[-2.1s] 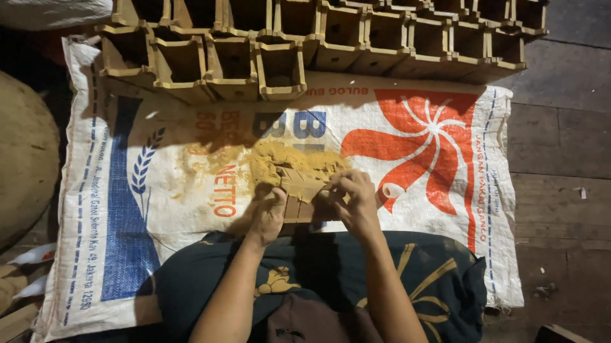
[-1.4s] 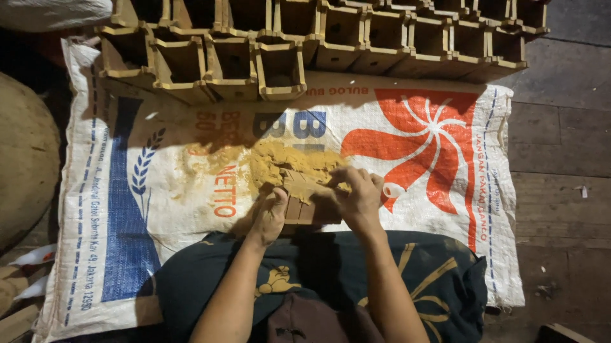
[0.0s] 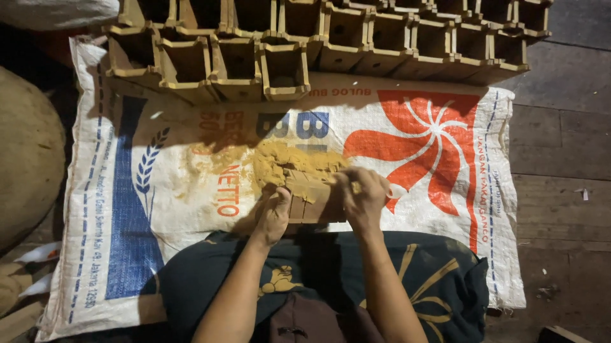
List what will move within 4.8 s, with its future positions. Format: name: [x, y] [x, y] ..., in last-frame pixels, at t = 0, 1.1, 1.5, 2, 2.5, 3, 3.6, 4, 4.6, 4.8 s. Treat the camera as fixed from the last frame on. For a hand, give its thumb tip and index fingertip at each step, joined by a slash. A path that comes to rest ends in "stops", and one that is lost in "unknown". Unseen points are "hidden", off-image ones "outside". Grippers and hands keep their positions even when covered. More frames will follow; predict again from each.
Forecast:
grooved wooden box: [313, 198] [299, 180] [290, 177] [289, 176] [295, 178] [295, 177] [298, 178] [298, 176] [315, 186] [315, 187]
small white glue bottle: [395, 192] [383, 190] [318, 205] [295, 215] [306, 213] [304, 210] [308, 211] [310, 209] [314, 201] [305, 203]
left hand: [282, 199]/[290, 198] [266, 183]/[280, 190] [264, 178]/[276, 173] [267, 179]/[276, 170] [312, 205]/[290, 171] [299, 204]/[287, 173] [301, 198]/[291, 181] [302, 204]/[289, 183] [310, 220]/[303, 205] [315, 218]/[303, 199]
right hand: [341, 176]/[344, 176] [375, 192]/[377, 182] [309, 212]/[315, 198] [298, 226]/[299, 209] [296, 218]/[304, 205] [296, 218]/[304, 203] [302, 219]/[306, 203] [307, 216]/[310, 204] [313, 206]/[319, 191] [303, 208]/[312, 195]

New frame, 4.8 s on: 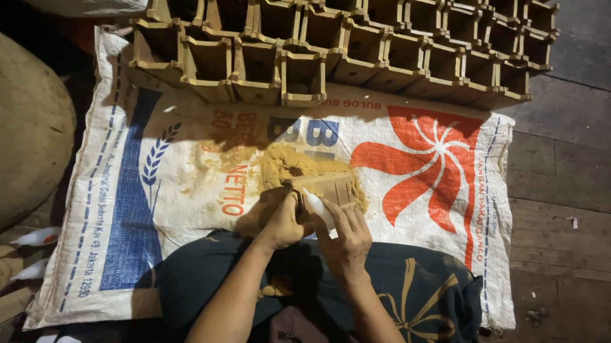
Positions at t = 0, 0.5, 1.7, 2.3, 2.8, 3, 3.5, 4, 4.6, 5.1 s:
left hand: [321, 225]/[309, 205] [322, 218]/[313, 203] [296, 200]/[312, 197] [311, 207]/[315, 202] [323, 214]/[314, 194] [325, 216]/[315, 192] [304, 203]/[311, 196] [326, 214]/[313, 205] [329, 221]/[316, 197] [324, 225]/[310, 209]

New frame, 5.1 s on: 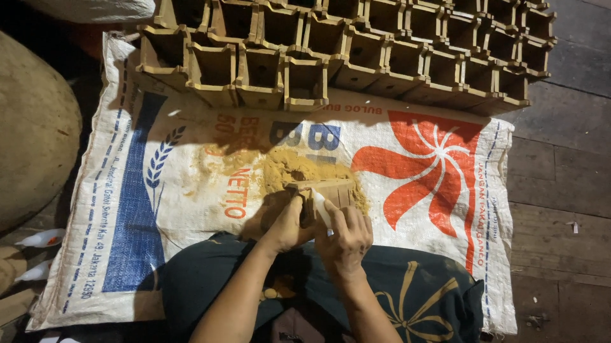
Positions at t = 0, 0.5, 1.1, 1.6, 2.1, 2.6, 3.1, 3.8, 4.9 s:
grooved wooden box: [324, 198] [320, 199] [319, 202] [318, 204] [318, 203] [318, 203] [321, 200] [319, 198] [278, 165]
small white glue bottle: [322, 208] [328, 206] [335, 205] [341, 205] [348, 205] [353, 204] [374, 208] [357, 200] [401, 201]
left hand: [325, 228]/[310, 212] [323, 230]/[312, 210] [322, 228]/[309, 215] [322, 225]/[308, 215] [319, 228]/[310, 215] [318, 230]/[311, 211] [320, 227]/[308, 210] [317, 229]/[300, 215] [303, 208]/[286, 194]
right hand: [322, 208]/[325, 201] [330, 207]/[332, 202] [333, 204]/[339, 201] [340, 205]/[346, 200] [346, 203]/[351, 200] [352, 203]/[357, 198] [367, 206]/[376, 199] [354, 200]/[361, 196] [393, 201]/[404, 198]

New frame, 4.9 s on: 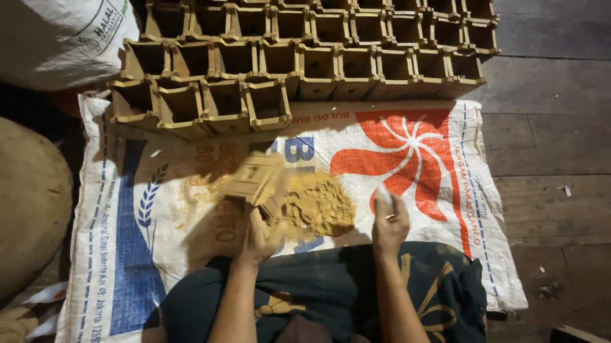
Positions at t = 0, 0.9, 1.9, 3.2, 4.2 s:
grooved wooden box: [258, 183] [239, 179] [295, 205] [294, 209] [299, 215]
left hand: [289, 220]/[270, 209] [268, 222]/[251, 196] [249, 225]/[260, 209] [299, 227]/[283, 219] [295, 236]/[280, 231]
right hand: [377, 199]/[388, 195] [394, 213]/[418, 195] [310, 226]/[320, 212] [330, 204]/[333, 200] [321, 213]/[328, 197]

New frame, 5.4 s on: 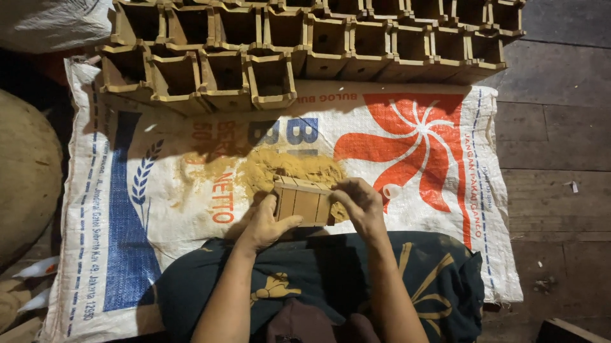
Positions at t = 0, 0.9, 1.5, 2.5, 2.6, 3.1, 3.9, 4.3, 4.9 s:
left hand: [310, 220]/[286, 215] [309, 221]/[283, 215] [308, 226]/[295, 213] [312, 222]/[293, 211] [308, 222]/[293, 209] [312, 228]/[297, 208] [315, 221]/[290, 211] stops
right hand: [327, 196]/[332, 187] [337, 197]/[339, 191] [327, 202]/[335, 193] [340, 205]/[339, 199] [342, 202]/[343, 201] [321, 199]/[328, 195] [337, 202]/[334, 203] [323, 195]/[327, 190] [319, 191]/[321, 181]

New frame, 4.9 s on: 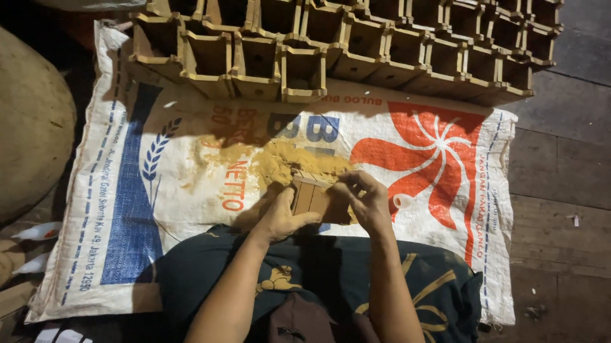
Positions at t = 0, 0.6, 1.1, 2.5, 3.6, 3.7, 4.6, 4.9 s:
grooved wooden box: [320, 199] [318, 194] [312, 186] [309, 189] [314, 187] [319, 188] [311, 187] [310, 188]
left hand: [324, 220]/[299, 208] [319, 214]/[298, 202] [287, 182]/[292, 181] [282, 189]/[293, 183] [278, 181]/[289, 178] [281, 185]/[293, 182] [293, 190]/[306, 186] [290, 194]/[304, 193]
right hand: [332, 188]/[335, 178] [350, 175]/[349, 172] [334, 209]/[335, 201] [318, 189]/[326, 173] [358, 193]/[358, 195] [353, 185]/[356, 188] [294, 203]/[295, 174] [304, 206]/[310, 174]

